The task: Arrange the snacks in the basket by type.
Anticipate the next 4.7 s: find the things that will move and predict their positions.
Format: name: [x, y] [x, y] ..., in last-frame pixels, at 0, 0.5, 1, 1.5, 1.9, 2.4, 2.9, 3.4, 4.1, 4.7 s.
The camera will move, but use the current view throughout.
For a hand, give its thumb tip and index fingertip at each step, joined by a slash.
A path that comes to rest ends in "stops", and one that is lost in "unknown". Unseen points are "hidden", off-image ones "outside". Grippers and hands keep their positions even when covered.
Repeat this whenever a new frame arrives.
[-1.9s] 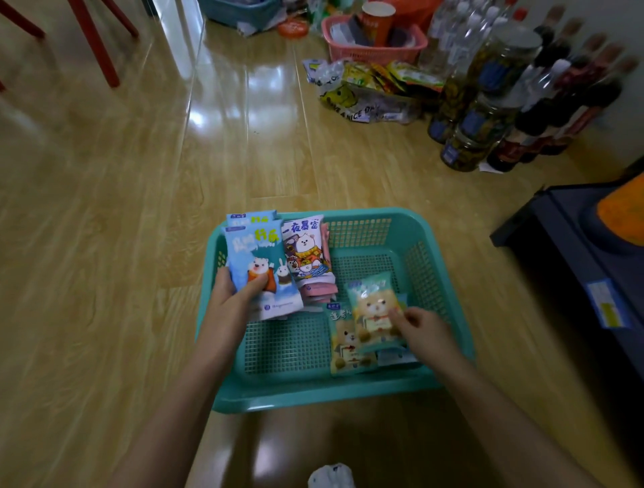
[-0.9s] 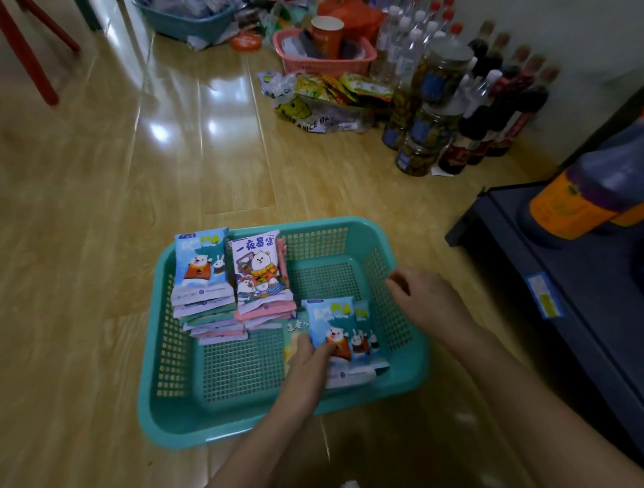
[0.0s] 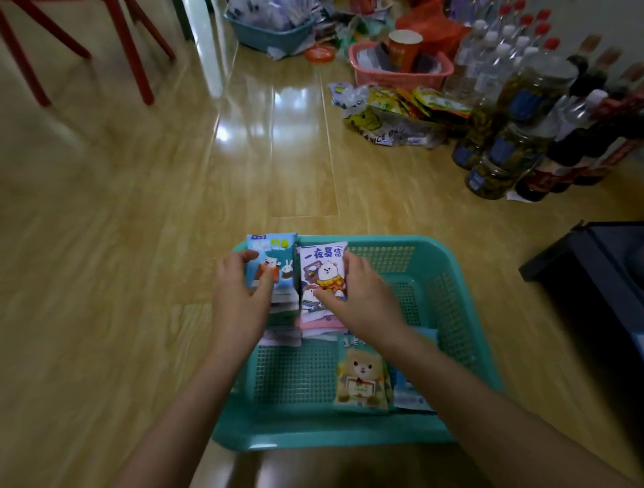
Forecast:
blue bear snack packet: [273, 268] [278, 266] [269, 268] [252, 319] [262, 382] [277, 378] [368, 403] [430, 350] stops
purple bear snack packet: [324, 277] [323, 273] [401, 277] [402, 310] [391, 299] stops
purple bear snack packet: hidden hidden [282, 278] [282, 278] [282, 278] [282, 278] [282, 278] [282, 278] [278, 277] [253, 280]
pink bear snack packet: hidden hidden [329, 290] [329, 290] [329, 290] [329, 290] [329, 290] [329, 290] [328, 291] [318, 329]
left hand: [274, 267]/[261, 256] [297, 270]/[265, 274] [281, 272]/[261, 266] [257, 317]/[259, 301] [258, 388]/[263, 377] [274, 388]/[275, 379] [361, 424]/[357, 406] [422, 356]/[418, 350] [296, 283]/[258, 279] [260, 278]/[265, 274]
right hand: [315, 283]/[343, 254] [312, 278]/[349, 246] [399, 271]/[398, 270] [408, 308]/[403, 316] [394, 303]/[400, 297] [397, 307]/[400, 299] [430, 309]/[416, 301] [467, 316]/[454, 307] [319, 291]/[346, 278] [331, 321]/[327, 319]

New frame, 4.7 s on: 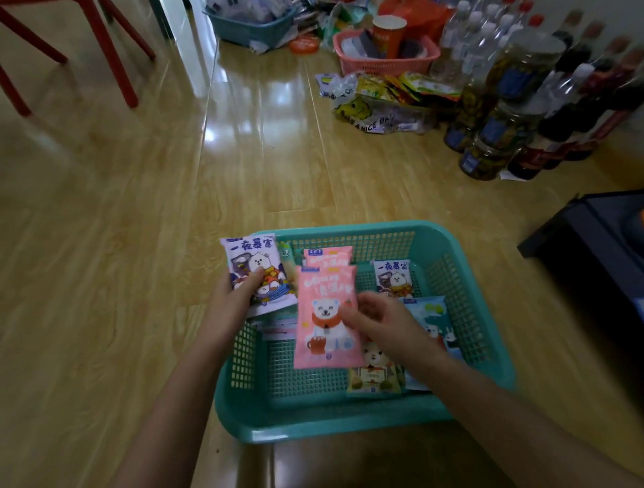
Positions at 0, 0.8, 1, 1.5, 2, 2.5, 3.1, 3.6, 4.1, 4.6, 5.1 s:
purple bear snack packet: [259, 274] [241, 323] [296, 307] [401, 268] [398, 279] stops
pink bear snack packet: [328, 316] [289, 374] [293, 366] [293, 366] [293, 366] [293, 366] [293, 366] hidden hidden hidden hidden
pink bear snack packet: [328, 258] [328, 258] [328, 258] [328, 258] [328, 258] [323, 280] [301, 346] [283, 369] [289, 367] stops
green bear snack packet: [286, 258] [286, 258] [286, 258] [286, 258] [286, 258] [279, 272] [225, 285] [247, 308] [374, 360] [377, 358] [376, 369]
left hand: [265, 271]/[269, 267] [243, 318]/[248, 315] [288, 304]/[299, 302] [398, 263]/[387, 268] [320, 274]/[321, 269] [299, 285]/[262, 269] [228, 285]/[227, 279] [237, 315]/[241, 317] [365, 368]/[363, 366] [372, 355]/[347, 370] [299, 291]/[265, 273]
right hand: [340, 308]/[336, 307] [299, 367]/[312, 350] [351, 332]/[349, 330] [467, 276]/[460, 274] [412, 275]/[409, 274] [314, 287]/[349, 267] [300, 343]/[301, 343] [287, 360]/[316, 364] [424, 308]/[418, 304] [387, 304]/[385, 304] [318, 299]/[345, 274]

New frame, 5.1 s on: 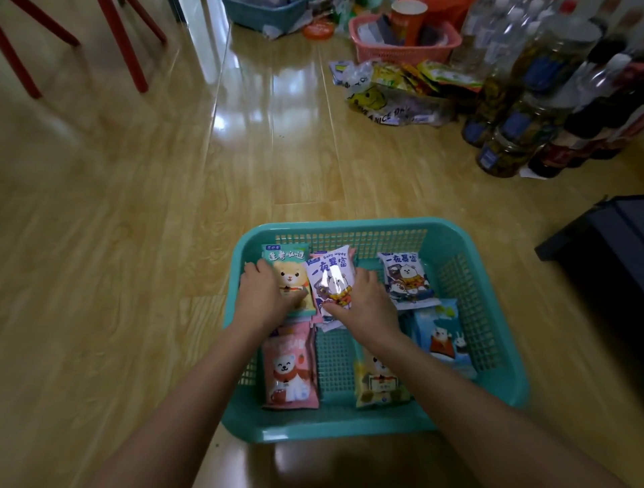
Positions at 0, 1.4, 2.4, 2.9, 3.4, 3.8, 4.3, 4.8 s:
green bear snack packet: [289, 277] [380, 362] [374, 366] stops
purple bear snack packet: [333, 285] [403, 279] [413, 276] [413, 276] [413, 276] [413, 276] hidden hidden
purple bear snack packet: hidden [285, 287] [287, 277] [221, 259] [277, 283] [402, 266] [415, 271] [415, 271]
pink bear snack packet: hidden [336, 285] [333, 279] [296, 335] [290, 361] stops
left hand: [304, 288]/[269, 268] [379, 376]/[373, 371] [293, 288]/[270, 275] [217, 257]/[212, 252] [263, 284]/[269, 286] [394, 270]/[387, 275] [338, 269]/[328, 275] [293, 302]/[276, 293]
right hand: [323, 297]/[352, 272] [414, 278]/[409, 268] [330, 287]/[349, 285] [302, 333]/[307, 346] [322, 332]/[330, 336] [466, 277]/[465, 277] [429, 270]/[425, 270] [322, 292]/[356, 260]

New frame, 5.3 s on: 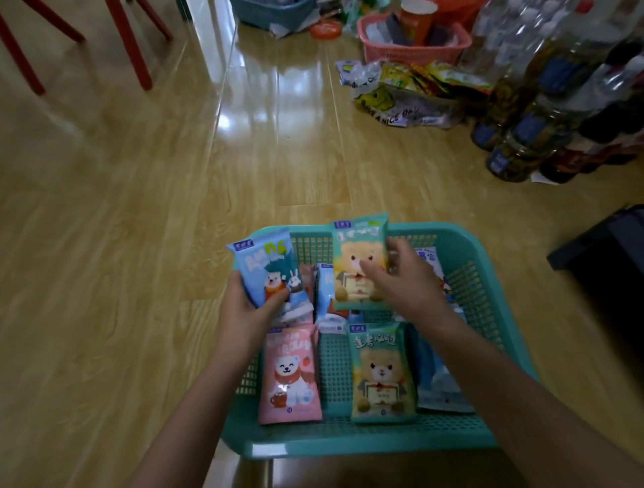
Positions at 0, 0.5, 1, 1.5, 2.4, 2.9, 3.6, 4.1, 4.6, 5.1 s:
blue bear snack packet: [272, 276] [312, 319] [439, 344] [475, 365] [455, 355] [455, 355] [455, 355] [455, 355] hidden hidden
green bear snack packet: [360, 262] [380, 372] stops
pink bear snack packet: [307, 287] [307, 287] [307, 287] [307, 287] [294, 291] [293, 269] [300, 375] [291, 375] stops
blue bear snack packet: [330, 302] [330, 302] [330, 302] [330, 302] [336, 294] [345, 263] [484, 348] [460, 364] [471, 362] [471, 362]
left hand: [286, 291]/[266, 271] [307, 323]/[313, 308] [424, 354]/[423, 339] [451, 345]/[433, 339] [299, 308]/[278, 290] [300, 268]/[282, 270] [288, 359]/[279, 360] [284, 338]/[274, 338] [306, 297]/[281, 284] [307, 307]/[292, 293]
right hand: [360, 256]/[368, 247] [374, 366]/[397, 341] [497, 316]/[487, 320] [490, 300]/[474, 308] [329, 304]/[356, 282] [344, 257]/[359, 254] [480, 338]/[504, 320] [466, 348]/[469, 346] [334, 293]/[357, 272] [328, 304]/[352, 297]

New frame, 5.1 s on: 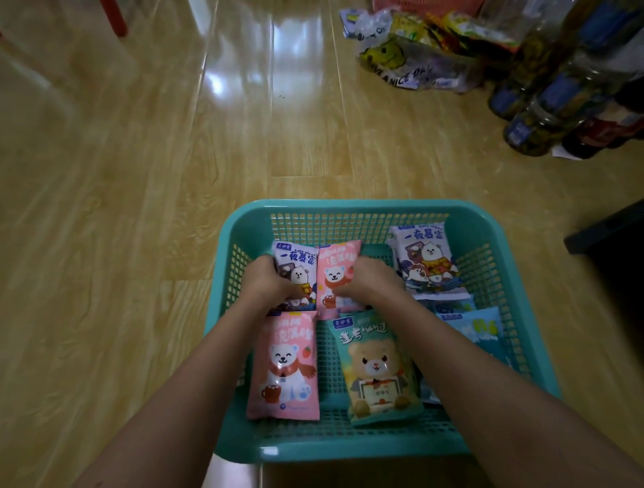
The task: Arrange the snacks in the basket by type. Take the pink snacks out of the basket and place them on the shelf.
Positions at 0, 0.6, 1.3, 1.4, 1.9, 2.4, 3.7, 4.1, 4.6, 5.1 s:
blue bear snack packet: [477, 342] [477, 342] [477, 342] [477, 342] [477, 342] [484, 364] hidden hidden hidden hidden
purple bear snack packet: [296, 275] [233, 262] [416, 266] [440, 266] [451, 263] [451, 264] hidden hidden hidden hidden
pink bear snack packet: [338, 279] [301, 346] [279, 346] [279, 346] [279, 346] [275, 365] hidden hidden hidden hidden
left hand: [302, 292]/[285, 276] [233, 241]/[227, 241] [408, 257]/[405, 258] [431, 260]/[423, 261] [393, 235]/[377, 235] [234, 312]/[246, 297] unknown
right hand: [325, 288]/[351, 280] [296, 344]/[312, 332] [468, 294]/[472, 298] [503, 296]/[506, 298] [516, 299]/[533, 287] [499, 332]/[487, 300] unknown

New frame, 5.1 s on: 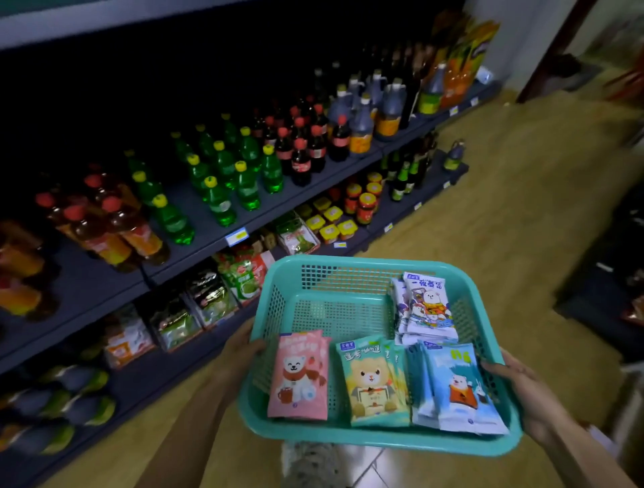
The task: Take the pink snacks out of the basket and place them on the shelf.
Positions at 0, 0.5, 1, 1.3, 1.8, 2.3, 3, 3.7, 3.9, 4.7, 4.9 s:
teal plastic basket: [377, 350] [422, 239] [423, 213] [404, 233] [378, 273] [371, 287] stops
green bear snack packet: [370, 380] [421, 247] [439, 213] [418, 231] [386, 275] [378, 291] stops
blue bear snack packet: [462, 388] [488, 266] [476, 207] [442, 222] [406, 264] [395, 279] stops
purple bear snack packet: [429, 307] [472, 196] [447, 164] [417, 187] [386, 242] [378, 262] [377, 261] [377, 261] [377, 261] hidden hidden
pink bear snack packet: [297, 374] [366, 243] [401, 231] [391, 250] [367, 290] [361, 304] [360, 302] [383, 273] [385, 274] [390, 220] [406, 174]
bunch of pink bear snack packets: hidden hidden hidden hidden hidden hidden hidden [360, 304] [361, 302] [356, 246] [367, 205]
left hand: [267, 347]/[279, 323] [342, 226]/[347, 210] [371, 230]/[366, 223] [367, 257]/[365, 252] [349, 292]/[351, 290] [347, 304]/[344, 300] [352, 301]/[357, 297] [368, 303]/[360, 303] [370, 298]/[358, 301] [363, 241]/[349, 242] [377, 198]/[355, 201]
right hand: [477, 368]/[467, 344] [504, 253]/[497, 237] [483, 194]/[473, 190] [446, 209]/[439, 206] [412, 254]/[405, 251] [398, 268]/[396, 266] [356, 303]/[355, 294] [380, 270]/[375, 272] [382, 272]/[378, 273] [384, 219]/[380, 218] [400, 175]/[390, 178]

